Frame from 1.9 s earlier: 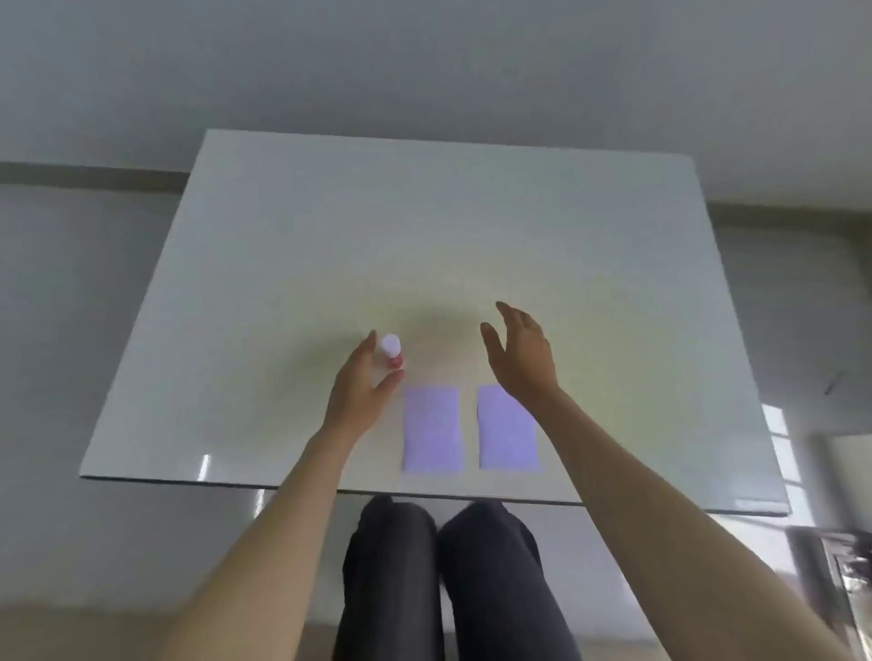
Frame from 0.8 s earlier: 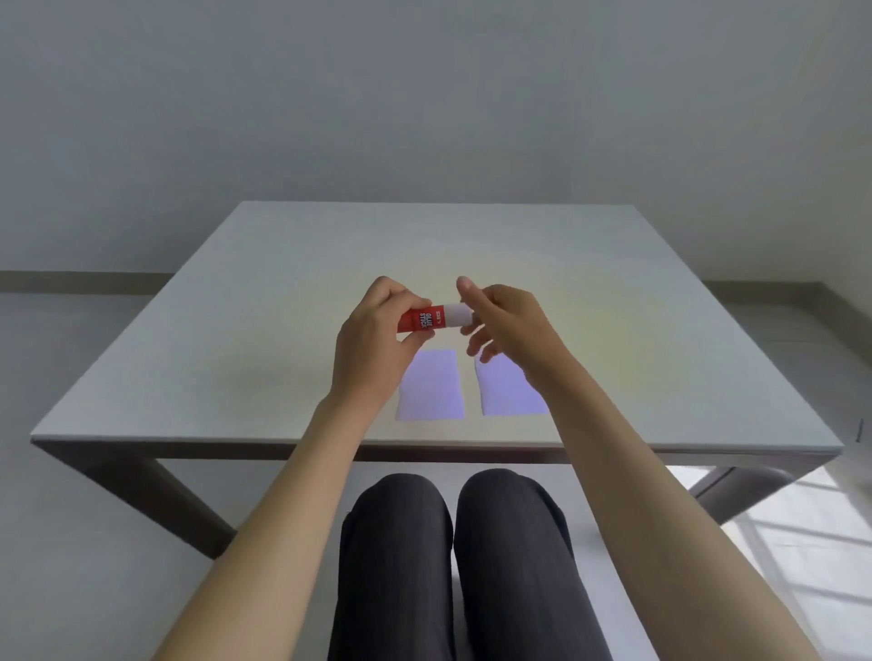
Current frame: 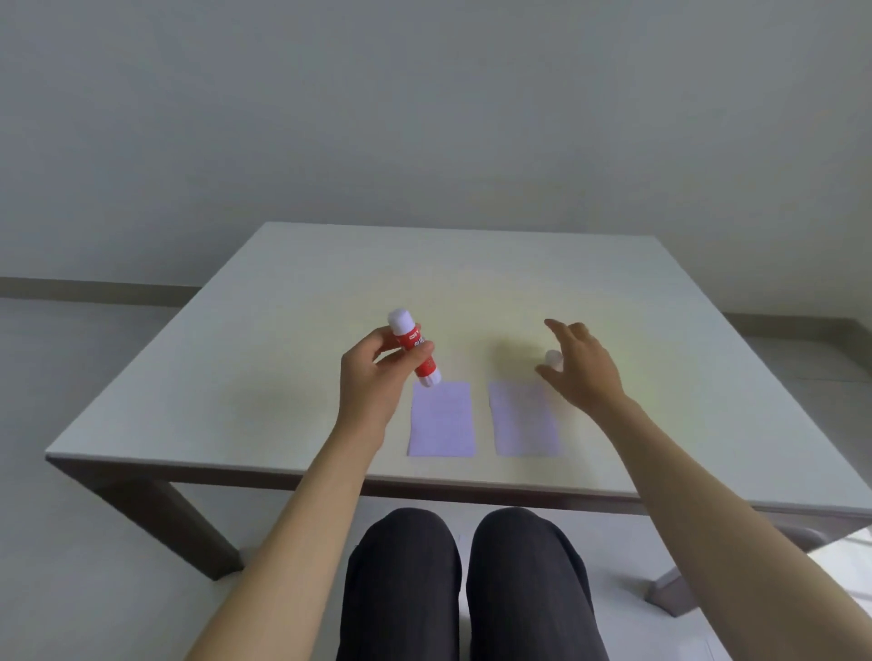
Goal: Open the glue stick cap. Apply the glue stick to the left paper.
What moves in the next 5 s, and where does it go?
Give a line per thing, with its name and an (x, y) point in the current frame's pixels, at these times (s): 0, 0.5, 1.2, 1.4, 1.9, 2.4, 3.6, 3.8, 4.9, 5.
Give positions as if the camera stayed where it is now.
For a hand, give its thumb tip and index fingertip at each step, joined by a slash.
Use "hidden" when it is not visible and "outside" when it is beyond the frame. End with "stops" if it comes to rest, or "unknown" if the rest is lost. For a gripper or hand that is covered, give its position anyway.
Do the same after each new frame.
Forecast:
red and white glue stick: (414, 348) (437, 327) (451, 319) (468, 329) (469, 339) (491, 382) (467, 405) (483, 396) (471, 417) (466, 414)
left hand: (427, 341)/(422, 331) (454, 319)/(444, 321) (467, 313)/(452, 319) (487, 326)/(475, 320) (468, 334)/(488, 311) (421, 432)/(423, 377) (422, 437)/(424, 375) (423, 442)/(423, 377) stops
right hand: (543, 364)/(550, 324) (474, 325)/(457, 361) (478, 336)/(467, 347) (476, 349)/(482, 383) (495, 331)/(452, 351) (504, 385)/(489, 377) (475, 406)/(460, 391) (487, 399)/(472, 385) (474, 414)/(459, 403) (475, 410)/(458, 400)

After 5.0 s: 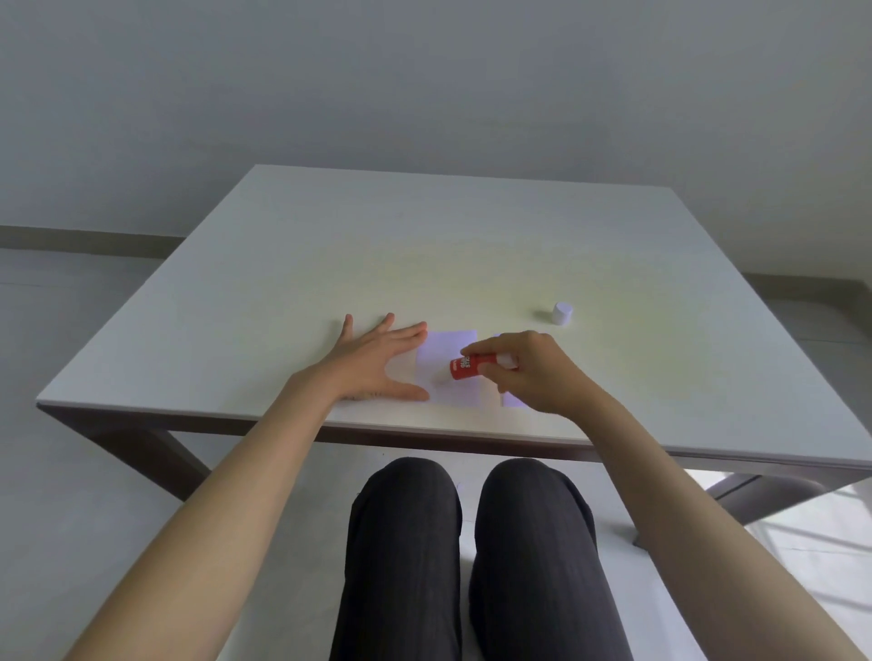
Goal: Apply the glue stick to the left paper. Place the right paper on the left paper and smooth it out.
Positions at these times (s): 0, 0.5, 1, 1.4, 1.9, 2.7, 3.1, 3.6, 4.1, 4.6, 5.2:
red and white glue stick: (473, 365) (503, 311) (465, 324) (398, 260) (401, 277) stops
lavender paper with printed side: (446, 368) (446, 368) (446, 368) (446, 368) (447, 360) (518, 306) (540, 337) (544, 357) (540, 363) (515, 368) (480, 358)
left hand: (429, 396)/(428, 327) (428, 369)/(422, 305) (467, 306)/(474, 307) (407, 251)/(399, 247) (411, 273)/(398, 268) (474, 337)/(475, 337) (499, 358)/(500, 360) (502, 373)/(502, 377) (502, 377)/(497, 383) (486, 373)/(492, 340) (462, 389)/(452, 321)
right hand: (482, 361)/(464, 351) (515, 319)/(497, 297) (470, 334)/(452, 319) (424, 418)/(438, 376) (421, 447)/(436, 415) (540, 351)/(538, 357) (568, 367)/(564, 372) (571, 383)/(569, 385) (572, 390)/(567, 392) (539, 386)/(526, 367) (466, 383)/(472, 336)

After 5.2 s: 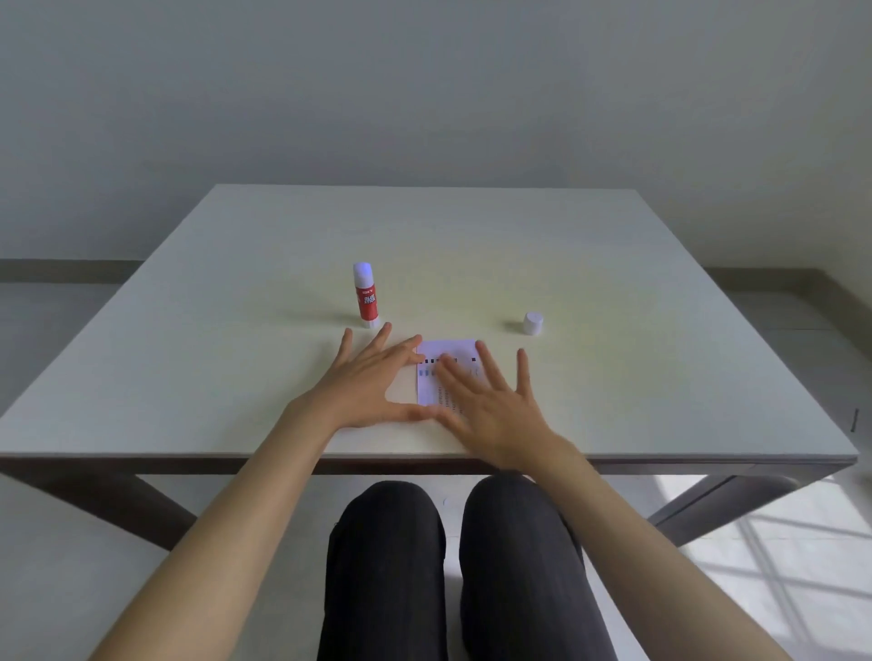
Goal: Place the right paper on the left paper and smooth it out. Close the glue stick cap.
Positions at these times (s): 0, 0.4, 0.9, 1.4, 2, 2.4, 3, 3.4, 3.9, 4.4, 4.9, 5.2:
red and white glue stick: (367, 296) (367, 296) (367, 296) (367, 296) (367, 296) (367, 296) (437, 305) (449, 302) (442, 305) (428, 312) (402, 311) (411, 321)
white glue stick cap: (533, 323) (533, 323) (533, 323) (533, 323) (533, 323) (533, 323) (533, 323) (533, 323) (533, 323) (533, 323) (498, 317) (450, 298)
left hand: (433, 408)/(421, 338) (432, 408)/(421, 333) (429, 410)/(424, 338) (431, 410)/(424, 339) (427, 410)/(421, 339) (362, 305)/(333, 284) (434, 291)/(446, 286) (449, 289)/(458, 284) (447, 292)/(456, 289) (448, 293)/(416, 297) (426, 318)/(394, 310) (441, 324)/(411, 312)
right hand: (435, 403)/(441, 353) (439, 375)/(451, 330) (428, 434)/(429, 372) (430, 428)/(441, 364) (446, 382)/(461, 330) (454, 370)/(472, 313) (468, 312)/(432, 346) (479, 305)/(460, 334) (469, 318)/(470, 320) (440, 357)/(461, 326) (493, 322)/(500, 315) (448, 305)/(452, 291)

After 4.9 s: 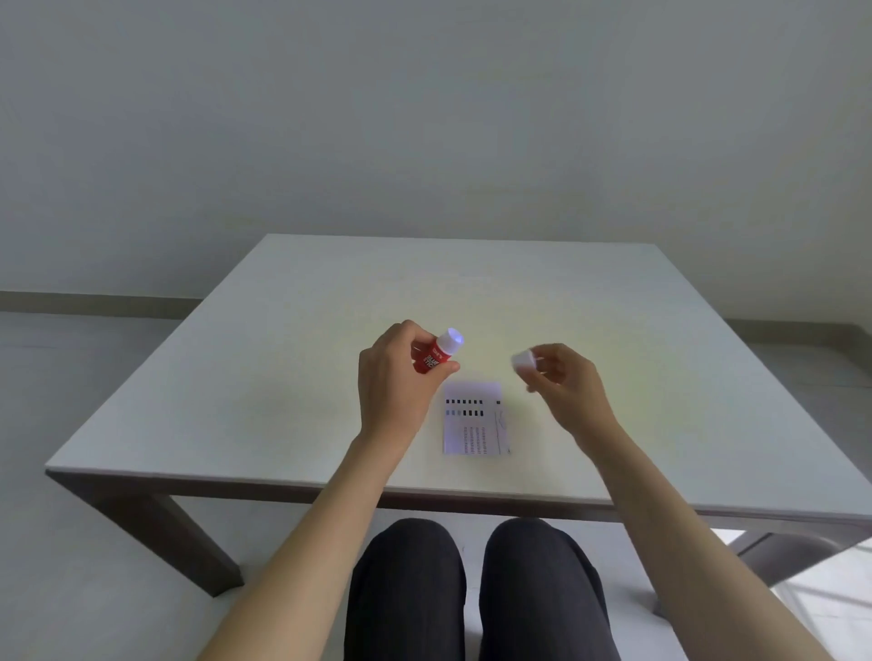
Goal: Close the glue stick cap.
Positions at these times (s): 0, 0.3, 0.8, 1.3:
red and white glue stick: (435, 353) (443, 362) (450, 374) (460, 382)
white glue stick cap: (523, 361) (480, 342) (470, 372) (478, 378)
left hand: (456, 360)/(428, 351) (471, 366)/(443, 354) (467, 381)/(449, 369) (482, 388)/(456, 375)
right hand: (518, 366)/(525, 360) (478, 349)/(481, 336) (468, 354)/(487, 379) (472, 357)/(499, 378)

